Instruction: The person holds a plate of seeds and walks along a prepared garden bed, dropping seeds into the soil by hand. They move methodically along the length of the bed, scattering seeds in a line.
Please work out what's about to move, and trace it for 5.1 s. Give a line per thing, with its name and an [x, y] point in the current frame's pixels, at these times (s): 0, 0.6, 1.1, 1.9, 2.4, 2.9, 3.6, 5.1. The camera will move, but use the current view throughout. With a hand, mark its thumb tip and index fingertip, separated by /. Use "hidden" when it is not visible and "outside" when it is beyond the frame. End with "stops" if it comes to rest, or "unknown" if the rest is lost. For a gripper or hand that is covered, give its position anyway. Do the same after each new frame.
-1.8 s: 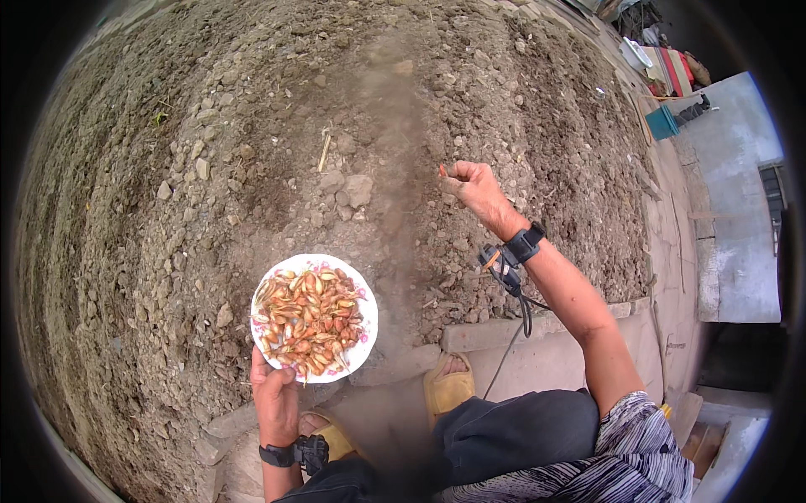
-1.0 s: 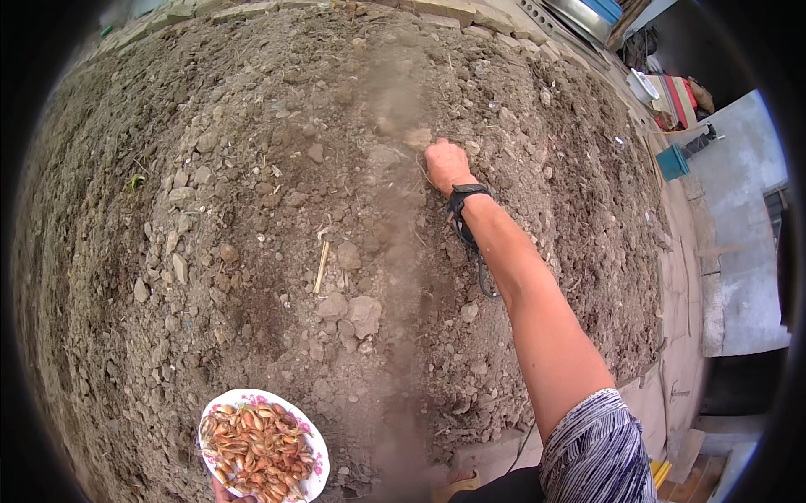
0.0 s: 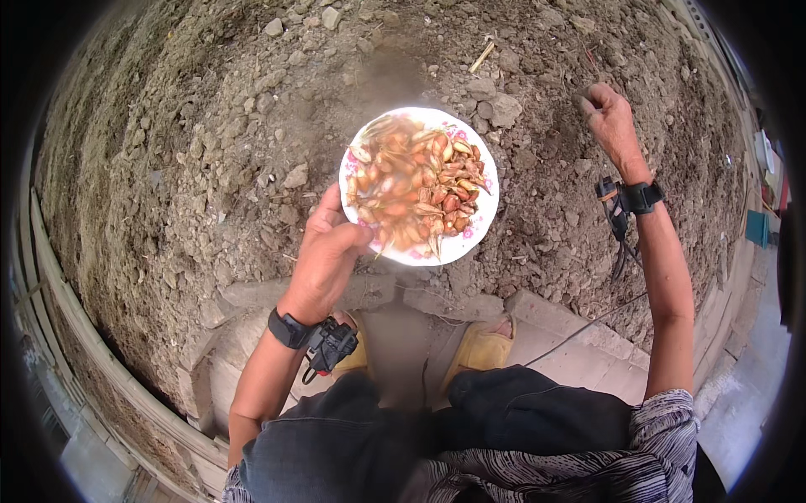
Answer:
white floral plate of small bulbs: [419, 186] [441, 229] [470, 245] [471, 259] [487, 238] [600, 227] [603, 227] [575, 230]
left hand: [370, 230]/[371, 175] [392, 266]/[399, 213] [417, 277]/[430, 221] [416, 282]/[433, 227] [442, 242]/[456, 185] [565, 233]/[575, 192] [567, 238]/[580, 198] [543, 248]/[547, 203]
right hand: [580, 99]/[581, 99] [436, 238]/[433, 224] [504, 231]/[488, 223] [487, 265]/[488, 254] [621, 285]/[622, 280] [611, 274]/[615, 270] [627, 278]/[627, 273] [657, 209]/[658, 209]

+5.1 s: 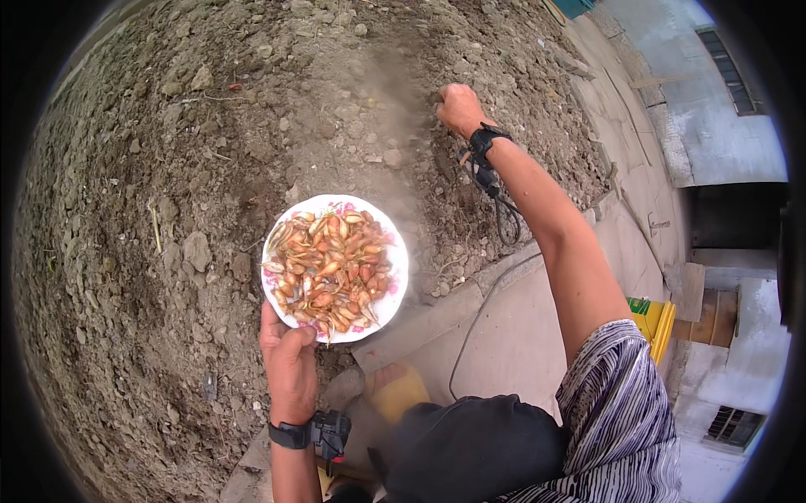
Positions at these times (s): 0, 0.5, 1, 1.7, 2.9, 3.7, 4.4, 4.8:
white floral plate of small bulbs: [335, 268] [327, 246] [306, 251] [365, 255] [377, 268] [362, 260] [170, 463] [196, 453]
left hand: [313, 327]/[290, 278] [304, 307]/[282, 264] [291, 311]/[269, 264] [340, 312]/[324, 263] [362, 321]/[343, 286] [341, 315]/[324, 268] outside/[150, 475] outside/[181, 470]
right hand: [444, 107]/[446, 105] [444, 104]/[442, 101] [439, 103]/[443, 101] [376, 243]/[377, 236] [421, 49]/[421, 45] [409, 89]/[406, 78] [272, 256]/[259, 217] [224, 247]/[217, 222]

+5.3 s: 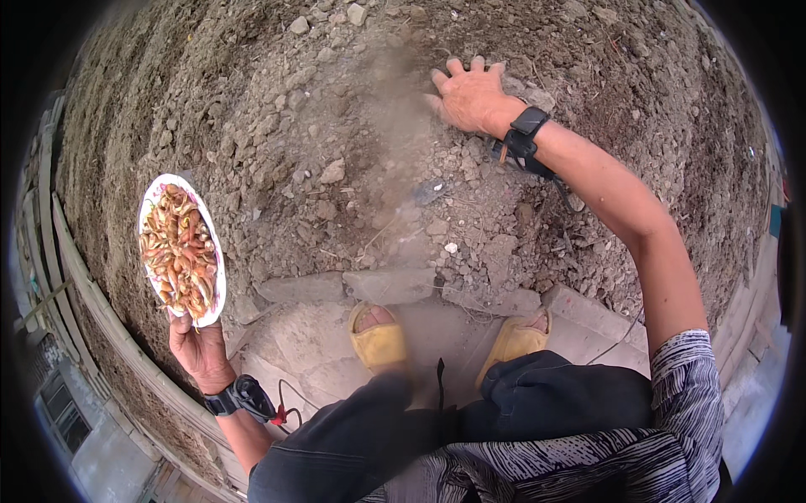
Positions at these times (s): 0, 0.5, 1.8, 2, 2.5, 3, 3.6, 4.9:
white floral plate of small bulbs: [181, 250] [197, 208] [425, 123] [507, 133] [648, 251] [661, 236] [675, 240] [663, 255]
left hand: [186, 315]/[173, 276] [191, 284]/[179, 237] [350, 145]/[369, 84] [468, 138]/[470, 75] [678, 279]/[666, 197] [672, 267]/[668, 193] [660, 242]/[668, 209] [646, 263]/[654, 234]
right hand: [428, 96]/[444, 72] [435, 251]/[428, 217] [634, 344]/[640, 343] [642, 334]/[646, 327] [634, 273]/[639, 255] [676, 246]/[674, 237] [699, 247]/[699, 239] [676, 260]/[676, 251]

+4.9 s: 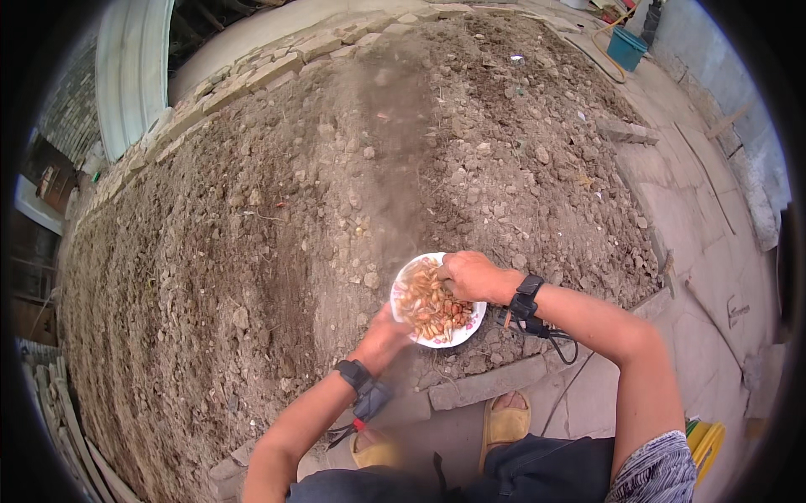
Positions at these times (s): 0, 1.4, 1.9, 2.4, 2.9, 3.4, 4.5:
white floral plate of small bulbs: [438, 299] [440, 323] [443, 322] [447, 320] [445, 321] [440, 321] [443, 327]
left hand: [412, 330]/[411, 296] [402, 344]/[411, 322] [408, 343]/[417, 321] [414, 340]/[423, 319] [413, 344]/[422, 318] [408, 345]/[416, 318] [406, 354]/[415, 325]
right hand: [451, 289]/[444, 283] [565, 312]/[569, 306] [564, 310]/[565, 304] [562, 303]/[564, 298] [470, 352]/[463, 344] [461, 340]/[461, 335] [542, 213]/[547, 211]

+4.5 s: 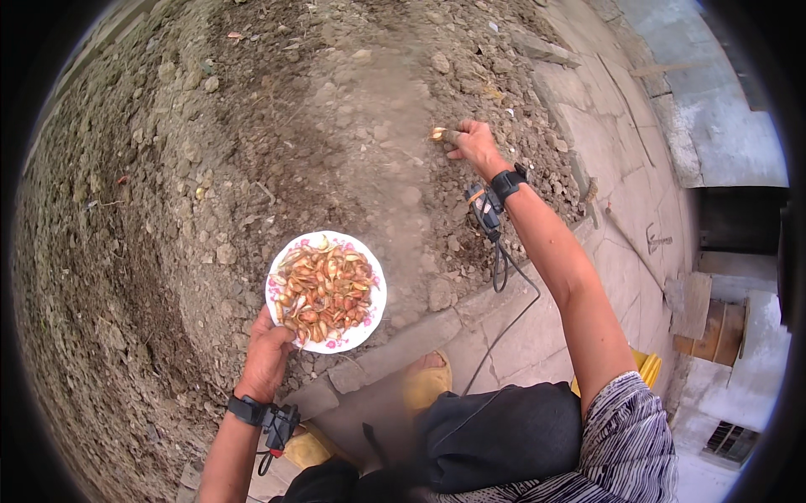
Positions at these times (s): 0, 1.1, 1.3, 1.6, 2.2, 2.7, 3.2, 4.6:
white floral plate of small bulbs: [326, 292] [326, 293] [326, 293] [331, 293] [329, 307] [333, 310] [327, 297] [331, 297]
small orange-brown bulb: [438, 133] [437, 129] [413, 134] [413, 134] [413, 134] [413, 134] [413, 134] hidden
left hand: [291, 336]/[293, 295] [293, 336]/[294, 297] [295, 334]/[295, 298] [300, 337]/[301, 298] [302, 348]/[299, 311] [301, 350]/[300, 317] [298, 340]/[297, 308] [302, 338]/[302, 303]
right hand: [439, 131]/[444, 128] [448, 123]/[445, 127] [449, 132]/[453, 131] [448, 99]/[457, 102] [397, 32]/[396, 29] [393, 39]/[392, 36] [416, 92]/[415, 83] [427, 118]/[425, 114]

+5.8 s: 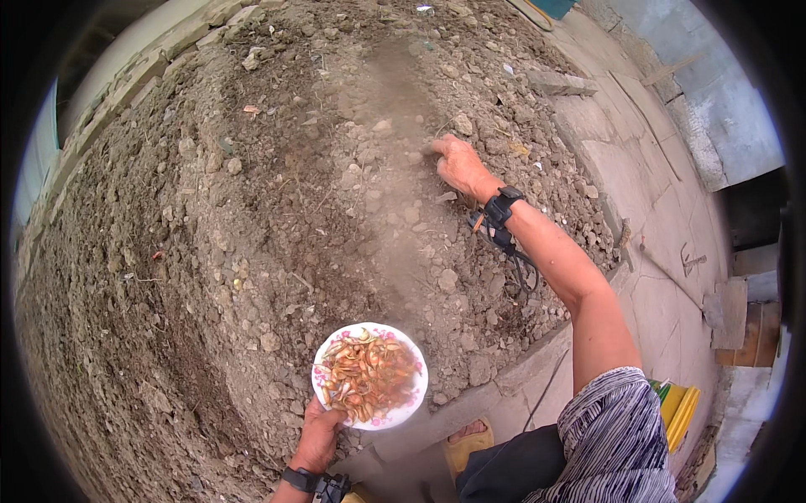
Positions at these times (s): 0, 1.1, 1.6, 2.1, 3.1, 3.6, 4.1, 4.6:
white floral plate of small bulbs: [370, 376] [382, 372] [401, 424] [367, 396] [447, 262] [508, 240] [518, 217] [505, 242]
left hand: [345, 415]/[342, 386] [349, 412]/[349, 373] [355, 451]/[367, 411] [319, 424]/[327, 387] [424, 314]/[400, 266] [487, 283]/[470, 238] [483, 245]/[481, 213] [475, 277]/[467, 238]
right hand: [439, 164]/[423, 154] [430, 350]/[422, 342] [433, 410]/[424, 399] [510, 293]/[502, 298] [564, 257]/[560, 252] [586, 274]/[580, 268] [626, 383]/[625, 374] [580, 289]/[567, 280]

